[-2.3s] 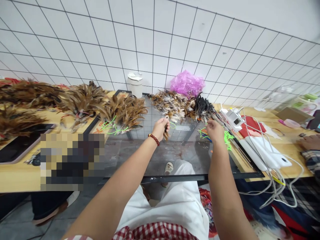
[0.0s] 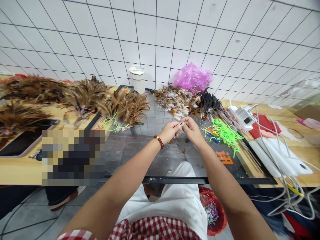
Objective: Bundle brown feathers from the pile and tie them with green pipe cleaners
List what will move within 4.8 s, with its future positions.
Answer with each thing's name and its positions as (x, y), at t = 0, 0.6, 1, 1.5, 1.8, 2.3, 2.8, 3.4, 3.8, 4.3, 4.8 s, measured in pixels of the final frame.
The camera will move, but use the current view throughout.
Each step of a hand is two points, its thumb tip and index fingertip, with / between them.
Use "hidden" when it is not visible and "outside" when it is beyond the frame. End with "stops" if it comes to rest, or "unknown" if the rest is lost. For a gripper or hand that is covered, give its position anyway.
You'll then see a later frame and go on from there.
brown feather bundle: (175, 133) (178, 134) (174, 129) (178, 127) (175, 127) (173, 133) (180, 133) (178, 130) (174, 132) (173, 122) (176, 121)
green pipe cleaner: (182, 125) (183, 132) (177, 126) (179, 121) (173, 118) (180, 124) stops
left hand: (181, 126)/(180, 130) (180, 135)/(179, 139) (177, 125)/(176, 130) (181, 123)/(181, 131) (179, 119)/(177, 126) (181, 122)/(180, 126) (186, 132)/(183, 138) (183, 124)/(183, 132) (183, 123)/(182, 127) (177, 123)/(179, 124) (177, 121)/(179, 121)

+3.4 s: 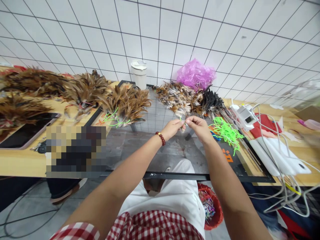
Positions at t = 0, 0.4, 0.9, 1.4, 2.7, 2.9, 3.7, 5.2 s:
brown feather bundle: (180, 127) (175, 128) (175, 119) (178, 118) (181, 115) (182, 117) (186, 113) hidden
left hand: (185, 122)/(184, 129) (185, 120)/(183, 124) (179, 120)/(181, 121) (179, 118)/(181, 118) (185, 123)/(184, 126) (183, 121)/(183, 123) (181, 121)/(179, 124) (178, 124)/(175, 126)
right hand: (185, 121)/(186, 124) (180, 127)/(184, 122) (181, 122)/(183, 125) (183, 119)/(182, 120) (190, 118)/(190, 120) (185, 119)/(185, 123) (186, 117)/(186, 120) (175, 128)/(174, 130)

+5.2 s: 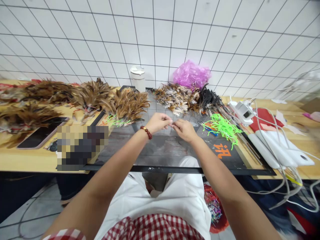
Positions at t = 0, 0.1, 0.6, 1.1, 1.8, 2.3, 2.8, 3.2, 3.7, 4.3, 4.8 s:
left hand: (173, 121)/(171, 123) (177, 118)/(175, 120) (162, 111)/(162, 109) (169, 116)/(170, 115) (166, 116)/(167, 114) (166, 115)/(166, 114) (168, 116)/(168, 115) (170, 119)/(172, 113) (171, 116)/(172, 119) stops
right hand: (173, 126)/(172, 127) (174, 125)/(173, 126) (179, 120)/(178, 120) (179, 120)/(177, 120) (180, 119)/(180, 118) (178, 118)/(176, 116) (178, 113)/(179, 111) (172, 116)/(170, 117) stops

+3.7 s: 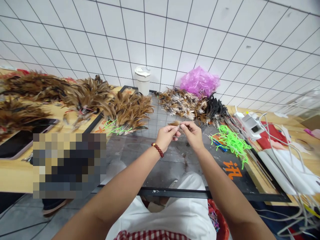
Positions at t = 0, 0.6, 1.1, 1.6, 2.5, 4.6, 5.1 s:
left hand: (180, 127)/(180, 130) (180, 128)/(180, 131) (180, 129)/(180, 132) (179, 129)/(180, 132) (178, 126)/(176, 129) (174, 125)/(173, 127) (172, 123)/(171, 126)
right hand: (181, 126)/(180, 125) (182, 125)/(182, 127) (180, 126)/(180, 128) (182, 125)/(180, 124) (187, 124)/(187, 124) unknown

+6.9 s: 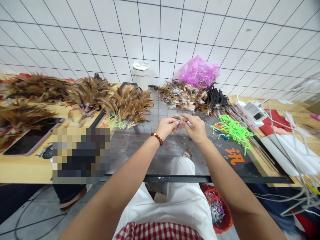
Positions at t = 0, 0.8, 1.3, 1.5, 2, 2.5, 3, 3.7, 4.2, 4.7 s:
small bunch of brown and white feathers: (177, 120) (176, 121) (168, 122) (174, 122) (177, 125) (177, 124) (179, 125) (176, 127) (179, 126) (177, 123)
left hand: (182, 121)/(181, 124) (174, 114)/(173, 116) (167, 109)/(167, 112) (175, 115)/(175, 117) (180, 122)/(180, 125) (179, 119)/(178, 122) (181, 124)/(181, 125) (184, 121)/(181, 125) (186, 123)/(183, 128) (180, 119)/(179, 123)
right hand: (182, 121)/(180, 115) (187, 122)/(183, 120) (184, 121)/(181, 121) (181, 122)/(179, 123) (182, 122)/(179, 121) (186, 133)/(185, 135) (183, 124)/(181, 124) (183, 122)/(179, 119) (184, 122)/(183, 124) (189, 129)/(188, 128)

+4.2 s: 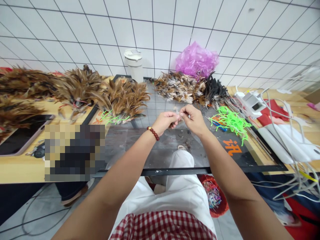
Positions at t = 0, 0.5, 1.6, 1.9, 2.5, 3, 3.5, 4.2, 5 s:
small bunch of brown and white feathers: (175, 120) (174, 117) (174, 116) (174, 115) (177, 116) (177, 115) (178, 117) (171, 114) (175, 115)
left hand: (183, 116)/(180, 121) (177, 113)/(176, 116) (176, 111)/(175, 115) (176, 111)/(175, 114) (180, 114)/(178, 119) (181, 114)/(178, 119) (183, 114)/(180, 120) (173, 109)/(172, 113) (176, 111)/(175, 115)
right hand: (181, 115)/(180, 117) (187, 122)/(185, 121) (187, 122)/(184, 120) (185, 119)/(182, 122) (182, 114)/(179, 113) (182, 114)/(178, 111) (183, 115)/(180, 118) (183, 120)/(178, 121) (182, 113)/(180, 110)

